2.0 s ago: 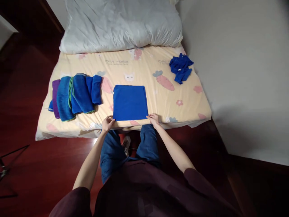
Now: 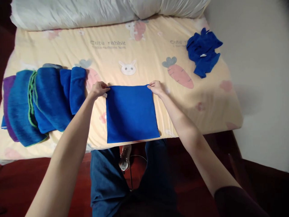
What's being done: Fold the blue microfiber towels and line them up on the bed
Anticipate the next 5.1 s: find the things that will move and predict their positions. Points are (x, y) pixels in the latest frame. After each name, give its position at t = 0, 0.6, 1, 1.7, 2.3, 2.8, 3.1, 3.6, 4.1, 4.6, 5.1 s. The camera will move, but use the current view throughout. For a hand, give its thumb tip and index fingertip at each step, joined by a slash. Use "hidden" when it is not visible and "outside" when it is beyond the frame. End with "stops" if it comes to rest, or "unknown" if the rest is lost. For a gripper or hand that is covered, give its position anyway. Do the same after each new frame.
blue microfiber towel: (131, 113) (131, 110) (131, 110) (131, 110) (131, 110) (131, 112) (131, 111) (132, 107) (132, 110) stops
left hand: (109, 90)/(107, 88) (126, 96)/(123, 87) (124, 95)/(120, 85) (132, 127)/(128, 113) (114, 146)/(112, 132) (118, 143)/(125, 134) (113, 139)/(120, 130) (113, 132)/(115, 127) (109, 129)/(109, 130) (107, 129)/(107, 134) (108, 128)/(108, 134)
right hand: (147, 87)/(148, 86) (130, 95)/(128, 87) (142, 93)/(145, 84) (138, 122)/(140, 109) (155, 138)/(153, 127) (154, 138)/(147, 129) (157, 137)/(149, 126) (157, 128)/(153, 123) (158, 124)/(159, 128) (158, 123)/(158, 128) (157, 122)/(155, 124)

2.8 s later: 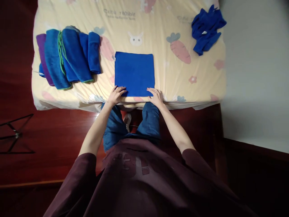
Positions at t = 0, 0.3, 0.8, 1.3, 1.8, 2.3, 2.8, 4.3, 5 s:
left hand: (123, 97)/(128, 92) (119, 95)/(124, 89) (119, 89)/(121, 87) (116, 85)/(116, 89) (115, 85)/(115, 91) (115, 86)/(115, 91) (116, 85)/(115, 89) (116, 93)/(122, 87) (113, 89)/(113, 88)
right hand: (150, 97)/(146, 90) (153, 97)/(147, 89) (153, 92)/(150, 87) (154, 85)/(155, 91) (154, 84)/(154, 91) (154, 84)/(152, 89) (154, 84)/(153, 90) (151, 92)/(146, 87) (152, 88)/(151, 88)

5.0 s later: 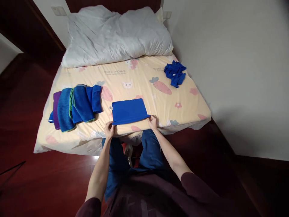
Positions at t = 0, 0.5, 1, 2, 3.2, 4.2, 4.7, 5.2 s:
left hand: (114, 123)/(113, 122) (113, 122)/(111, 122) (114, 122)/(111, 122) (118, 126)/(118, 118) (114, 121)/(114, 120) (114, 122)/(114, 121) (115, 122)/(113, 121) (116, 122)/(117, 117)

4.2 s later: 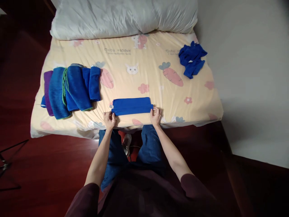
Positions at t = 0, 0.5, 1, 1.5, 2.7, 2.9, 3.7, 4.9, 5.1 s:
blue microfiber towel: (132, 106) (132, 106) (132, 106) (132, 106) (131, 111) (132, 111) (132, 109) (129, 104) (123, 100)
left hand: (113, 113)/(113, 112) (114, 113)/(112, 112) (115, 114)/(117, 108) (117, 115)/(117, 108) (112, 111)/(113, 110) (112, 111)/(114, 110) (127, 115)/(125, 106) (124, 118)/(125, 109) (124, 115)/(123, 108)
right hand: (152, 109)/(153, 108) (152, 109)/(152, 108) (151, 110)/(148, 106) (150, 112)/(148, 105) (152, 109)/(152, 107) (152, 109)/(152, 107) (137, 113)/(137, 105) unknown

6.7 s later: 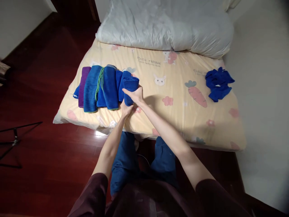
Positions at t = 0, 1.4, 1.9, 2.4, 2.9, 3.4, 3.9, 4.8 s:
blue microfiber towel: (130, 89) (125, 86) stops
blue microfiber towel: (218, 87) (218, 87) (218, 87) (204, 90) (171, 133) (166, 157) (141, 189) (141, 209)
left hand: (134, 103)/(128, 97) (145, 113)/(145, 110) (156, 126)/(159, 120) (155, 127)/(159, 120) (158, 132)/(158, 129) (142, 192)/(138, 176) (147, 202)/(149, 194) outside
right hand: (120, 88)/(127, 84) (194, 121)/(193, 120) unknown

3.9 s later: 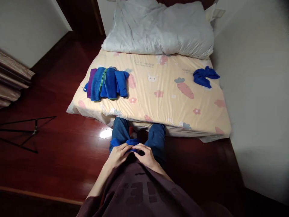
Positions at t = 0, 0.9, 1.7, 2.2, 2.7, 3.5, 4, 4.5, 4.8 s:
blue microfiber towel: (128, 144) (125, 148) (122, 147) (118, 140) (136, 133) (168, 103) (174, 107) (171, 90) (180, 71)
left hand: (131, 151)/(134, 148) (125, 160)/(122, 154) (95, 152)/(104, 152) unknown
right hand: (135, 151)/(131, 148) (125, 157)/(121, 158) (134, 155)/(134, 154) (164, 144)/(158, 142) (196, 139)/(192, 138) (252, 113)/(252, 111) (253, 119)/(255, 116) (237, 82)/(239, 87) (249, 77)/(248, 75)

